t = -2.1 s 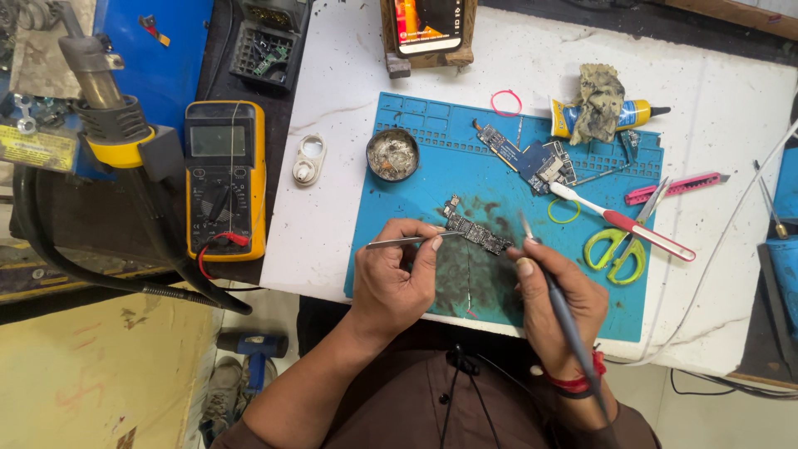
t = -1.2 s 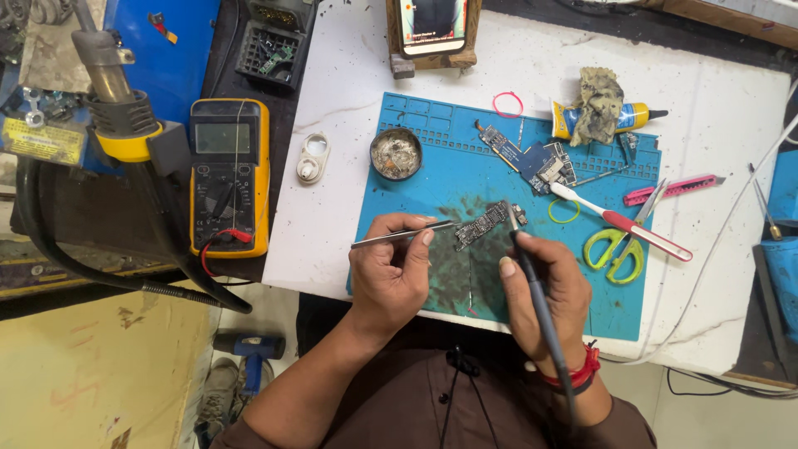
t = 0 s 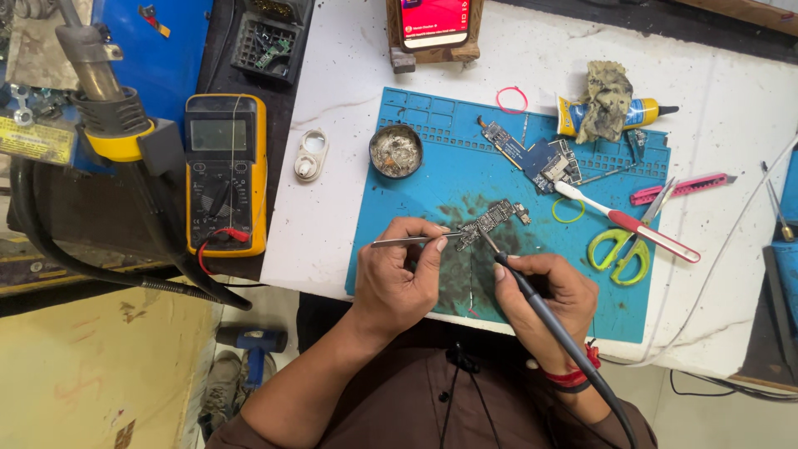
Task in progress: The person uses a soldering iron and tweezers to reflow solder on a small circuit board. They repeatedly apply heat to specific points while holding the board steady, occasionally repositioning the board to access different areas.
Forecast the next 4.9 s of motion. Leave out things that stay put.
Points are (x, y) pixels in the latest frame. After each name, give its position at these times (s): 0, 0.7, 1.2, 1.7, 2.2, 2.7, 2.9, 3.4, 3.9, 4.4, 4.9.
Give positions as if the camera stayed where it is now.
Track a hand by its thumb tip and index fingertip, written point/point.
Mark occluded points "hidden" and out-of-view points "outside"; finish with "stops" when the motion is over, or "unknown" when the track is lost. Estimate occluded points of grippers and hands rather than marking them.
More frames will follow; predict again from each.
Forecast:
small narrow circuit board: (489, 221) (489, 221) (489, 221) (489, 221) (489, 221) (489, 221) (489, 221) (489, 221) (489, 221) (489, 221) (474, 228)
grey soldering iron: (542, 312) (541, 310) (541, 310) (542, 311) (543, 314) (543, 315) (543, 314) (546, 314) (547, 316) (564, 309) (505, 278)
right hand: (502, 267)/(514, 259) (500, 266)/(511, 259) (500, 266)/(511, 260) (501, 267)/(512, 259) (501, 270)/(511, 263) (501, 270)/(511, 264) (502, 271)/(511, 264) (504, 268)/(515, 261) (505, 269)/(516, 263) (529, 255)/(532, 233) (485, 246)/(500, 214)

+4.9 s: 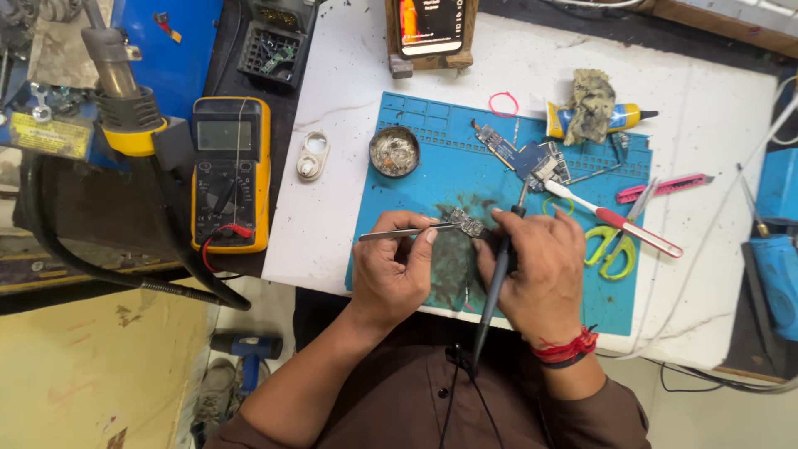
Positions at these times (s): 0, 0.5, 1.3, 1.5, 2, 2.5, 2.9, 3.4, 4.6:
grey soldering iron: (500, 274) (558, 289) (541, 303) stops
right hand: (481, 243)/(495, 212) (535, 250)/(558, 215) (502, 271)/(513, 262) stops

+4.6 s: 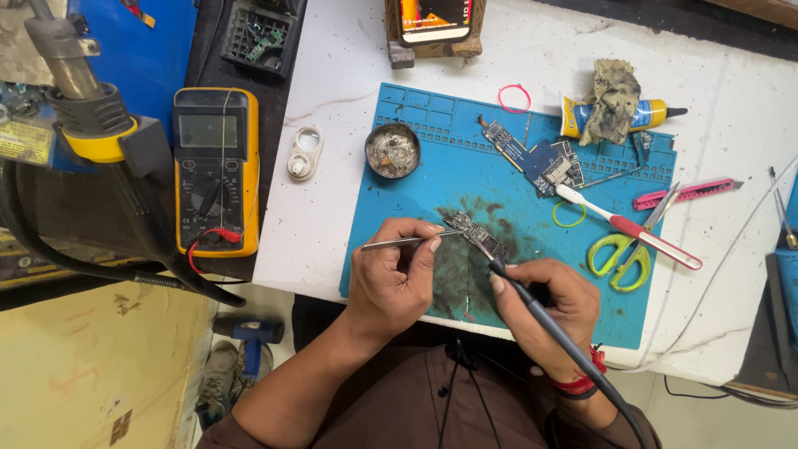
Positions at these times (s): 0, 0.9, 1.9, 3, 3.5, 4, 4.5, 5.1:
metal tweezers: (409, 241) (397, 234) (392, 230) (404, 229) (403, 229) (400, 232) (405, 234) (440, 299)
grey soldering iron: (541, 317) (645, 302) (515, 294) (511, 296) (513, 296) (545, 297) (540, 321) (534, 321)
left hand: (435, 238)/(430, 233) (423, 238)/(414, 220) (416, 232)/(409, 214) (427, 225)/(426, 213) (427, 226)/(423, 214) (429, 228)/(428, 220) (434, 235)/(435, 229) (441, 284)/(454, 273)
right hand: (500, 280)/(512, 272) (669, 287)/(645, 256) (487, 257)/(508, 239) (477, 263)/(497, 242) (477, 261)/(498, 241) (513, 262)/(542, 230) (507, 281)/(522, 268) (501, 283)/(513, 270)

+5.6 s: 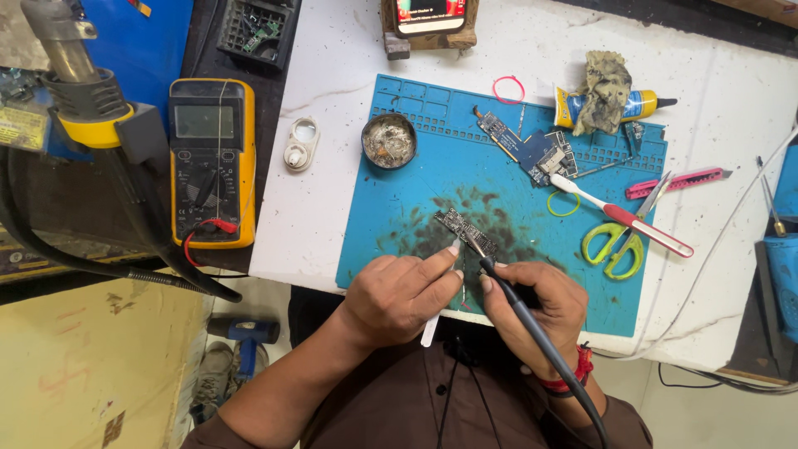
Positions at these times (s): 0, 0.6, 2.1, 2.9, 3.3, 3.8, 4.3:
metal tweezers: (441, 296) (419, 264) (408, 247) stops
left hand: (445, 281)/(455, 267) (435, 254)/(434, 251) (431, 242)/(426, 235) stops

